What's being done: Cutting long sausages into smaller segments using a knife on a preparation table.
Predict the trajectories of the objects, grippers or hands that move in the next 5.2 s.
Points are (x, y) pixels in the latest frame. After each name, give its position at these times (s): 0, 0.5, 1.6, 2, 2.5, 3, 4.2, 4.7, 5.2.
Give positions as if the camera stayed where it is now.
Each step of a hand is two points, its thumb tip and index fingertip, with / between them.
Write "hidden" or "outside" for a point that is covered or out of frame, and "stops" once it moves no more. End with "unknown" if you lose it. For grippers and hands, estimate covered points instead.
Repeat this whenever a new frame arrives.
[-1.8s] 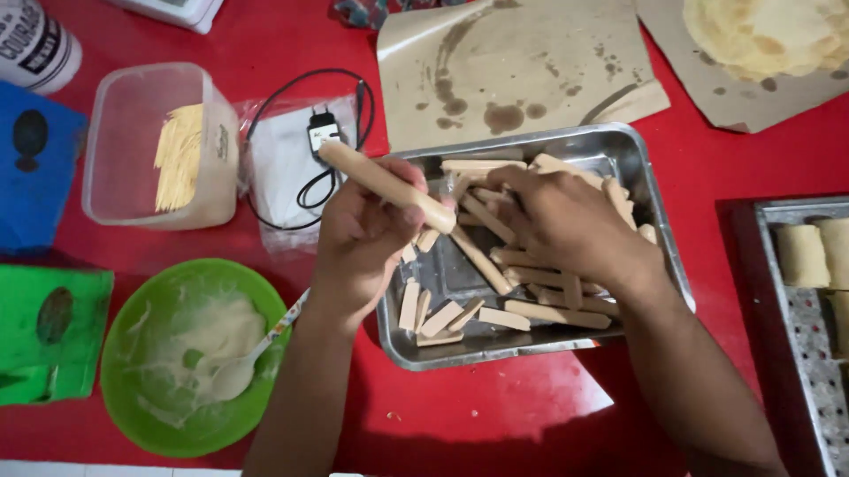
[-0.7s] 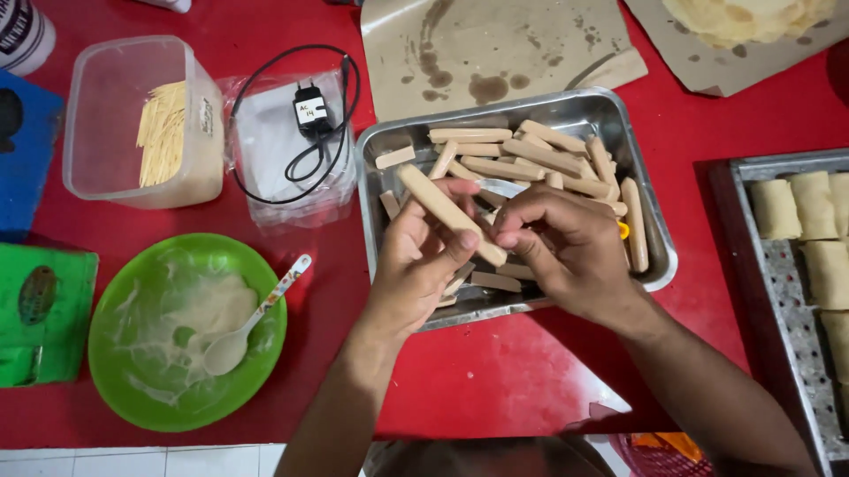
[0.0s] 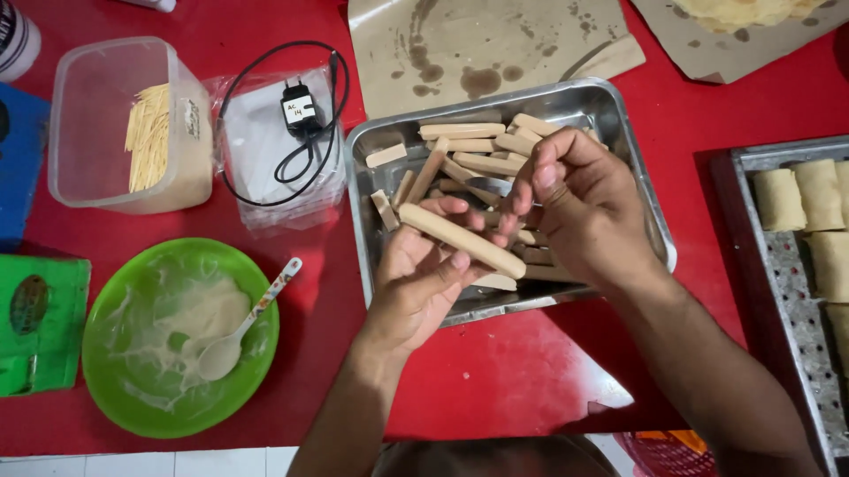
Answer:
long beige sausage: (462, 240) (495, 264) (523, 280) (524, 280) (506, 300) (452, 251) (441, 244) stops
clear plastic sausage casing: (515, 228) (541, 256) (639, 200) (652, 205) (672, 217) (718, 156) (599, 327) hidden hidden
left hand: (469, 258)/(463, 210) (497, 268)/(497, 216) (520, 272)/(543, 241) (519, 278)/(545, 261) (498, 297)/(520, 284) (445, 259)/(454, 234) (583, 337)/(577, 302) (577, 253)/(529, 255) (544, 192)/(536, 212)
right hand: (536, 165)/(536, 172) (558, 151)/(562, 161) (775, 60)/(755, 89) (828, 91)/(800, 103) unknown

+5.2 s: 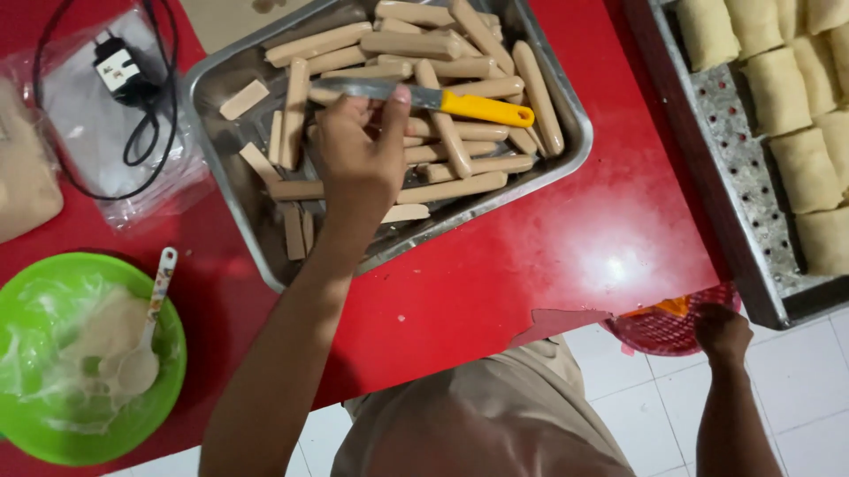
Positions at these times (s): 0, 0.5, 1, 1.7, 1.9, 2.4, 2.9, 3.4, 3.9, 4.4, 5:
yellow-handled knife: (427, 98) (205, 68) (276, 165) (233, 113) stops
long beige sausage: (443, 121) (443, 121) (443, 121) (388, 109) (371, 124) (373, 102) (369, 89) (380, 108) (388, 112) (384, 97) (363, 10)
left hand: (405, 89)/(414, 119) (129, 12)/(159, 25) (260, 114)/(242, 92) (373, 114)/(373, 97) (339, 124)/(347, 89) (316, 56)/(328, 25) (342, 76)/(314, 27) (331, 47)/(321, 49) (344, 65)/(336, 51) (357, 52)/(344, 42) (366, 74)/(363, 26)
right hand: (697, 314)/(694, 305) (667, 309)/(667, 292) (582, 345)/(570, 330) (371, 139)/(394, 117) (360, 133)/(369, 98) (353, 121)/(411, 63) (361, 63)/(416, 49) (381, 85)/(414, 13) (386, 92)/(398, 48) (390, 67)/(433, 21) (365, 75)/(373, 74)

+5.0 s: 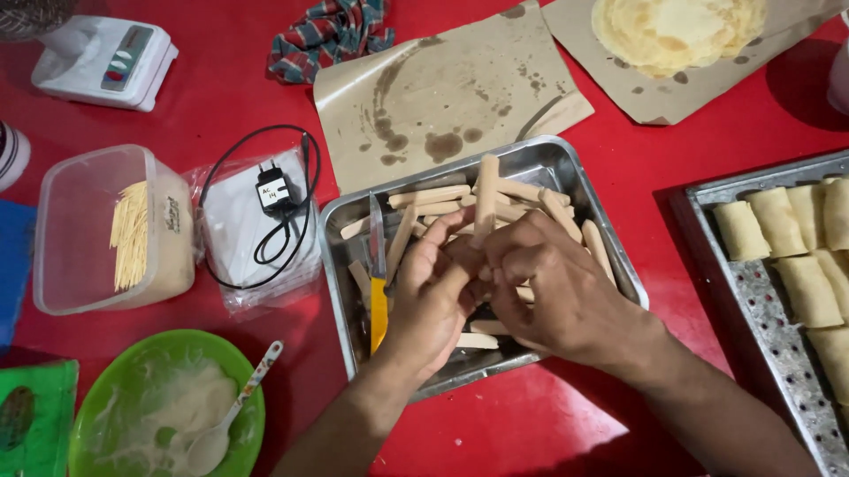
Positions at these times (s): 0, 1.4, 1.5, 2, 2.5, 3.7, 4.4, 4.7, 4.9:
yellow-handled knife: (378, 274) (368, 333) (370, 332) (404, 295) (400, 274) (409, 262) (415, 255) (418, 250) (418, 247)
long beige sausage: (486, 205) (286, 161) (287, 159) (295, 159) (235, 162) (258, 167) (285, 169) (299, 172) (304, 173)
left hand: (483, 251)/(482, 214) (305, 218)/(299, 152) (308, 218)/(299, 146) (319, 218)/(308, 150) (267, 229)/(252, 150) (296, 225)/(263, 156) (332, 226)/(290, 163) (344, 228)/(310, 166) (350, 228)/(315, 165)
right hand: (495, 265)/(513, 278) (363, 291)/(358, 262) (370, 282)/(375, 268) (372, 269)/(378, 207) (408, 304)/(406, 279) (411, 294)/(406, 271) (416, 286)/(417, 230) (420, 280)/(416, 223) (420, 278)/(418, 219)

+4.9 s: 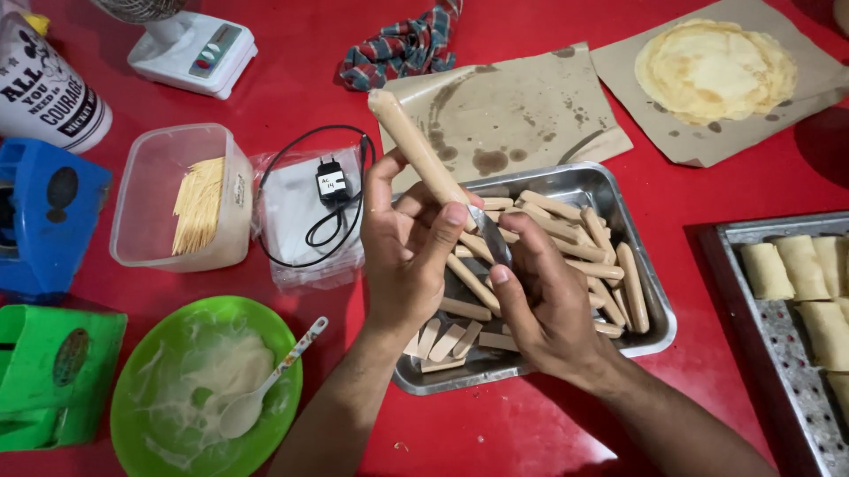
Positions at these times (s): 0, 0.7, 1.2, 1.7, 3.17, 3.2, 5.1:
yellow-handled knife: (495, 242) (520, 237) (538, 260) (555, 283) stops
long beige sausage: (422, 159) (458, 179) (490, 193) (498, 212) (533, 252) (534, 257) (457, 276)
clear plastic sausage casing: hidden hidden hidden (551, 270) (578, 263) (579, 263) hidden
left hand: (460, 209)/(424, 156) (485, 224)/(465, 168) (515, 239)/(491, 180) (520, 251)/(507, 200) (546, 263)/(560, 227) (548, 264)/(562, 232) (464, 261)/(447, 243)
right hand: (498, 268)/(504, 215) (523, 261)/(525, 252) (520, 256)/(529, 236) (564, 249)/(560, 259) (657, 181)/(648, 207) (651, 189)/(643, 214) unknown

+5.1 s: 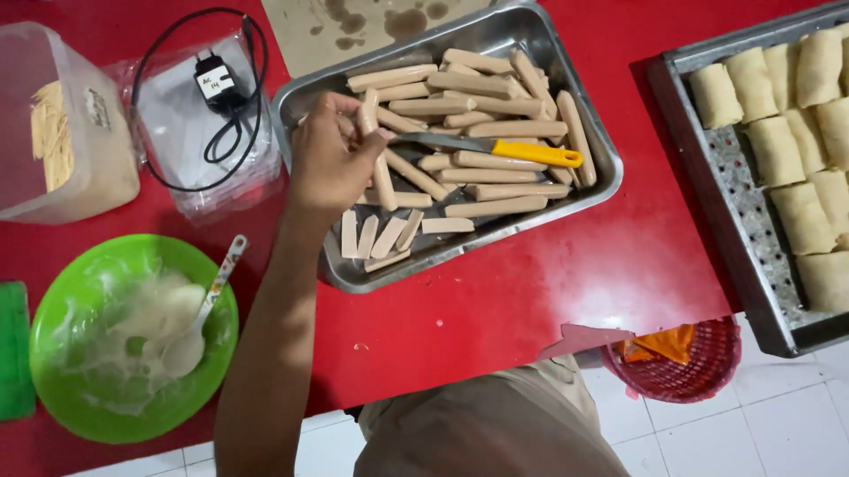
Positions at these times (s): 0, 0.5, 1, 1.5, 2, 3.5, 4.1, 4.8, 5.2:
yellow-handled knife: (488, 146) (488, 146) (488, 146) (446, 135) (449, 142) (467, 134) (470, 172) (473, 179) (473, 179)
long beige sausage: (402, 199) (402, 199) (402, 199) (401, 211) (402, 208) (391, 206) (406, 211) (406, 218) (406, 218)
long beige sausage: (377, 152) (382, 198) (391, 213) (387, 181) (398, 196) (380, 190) (387, 198) (401, 190) (401, 190)
left hand: (379, 132)/(358, 116) (372, 160)/(344, 156) (402, 235)/(400, 193) (384, 206)/(379, 191) (389, 221)/(385, 197) (345, 167)/(339, 163) (390, 214)/(374, 205) (390, 195)/(382, 197) (388, 197)/(385, 195)

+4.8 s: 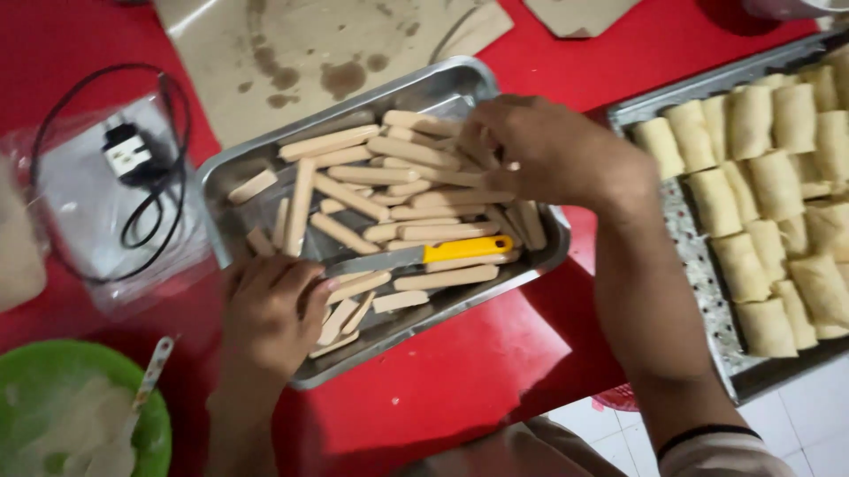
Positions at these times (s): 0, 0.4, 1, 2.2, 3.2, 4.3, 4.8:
yellow-handled knife: (419, 254) (419, 254) (419, 254) (419, 254) (419, 254) (418, 155) (421, 116)
long beige sausage: (354, 288) (354, 288) (354, 288) (354, 288) (337, 284) (341, 306) (341, 306)
long beige sausage: (299, 207) (299, 207) (299, 207) (299, 207) (299, 207) (299, 207) (289, 188)
left hand: (330, 279)/(321, 283) (329, 281)/(325, 278) (326, 278)/(325, 275) (349, 297)/(323, 274) (339, 296)/(326, 276) (295, 242)/(271, 233) (294, 195)/(285, 197)
right hand: (490, 185)/(487, 163) (417, 207)/(396, 134) (411, 187)/(400, 152) (414, 184)/(394, 135) (452, 157)/(434, 143) (428, 168)/(419, 168) (412, 136)/(421, 136)

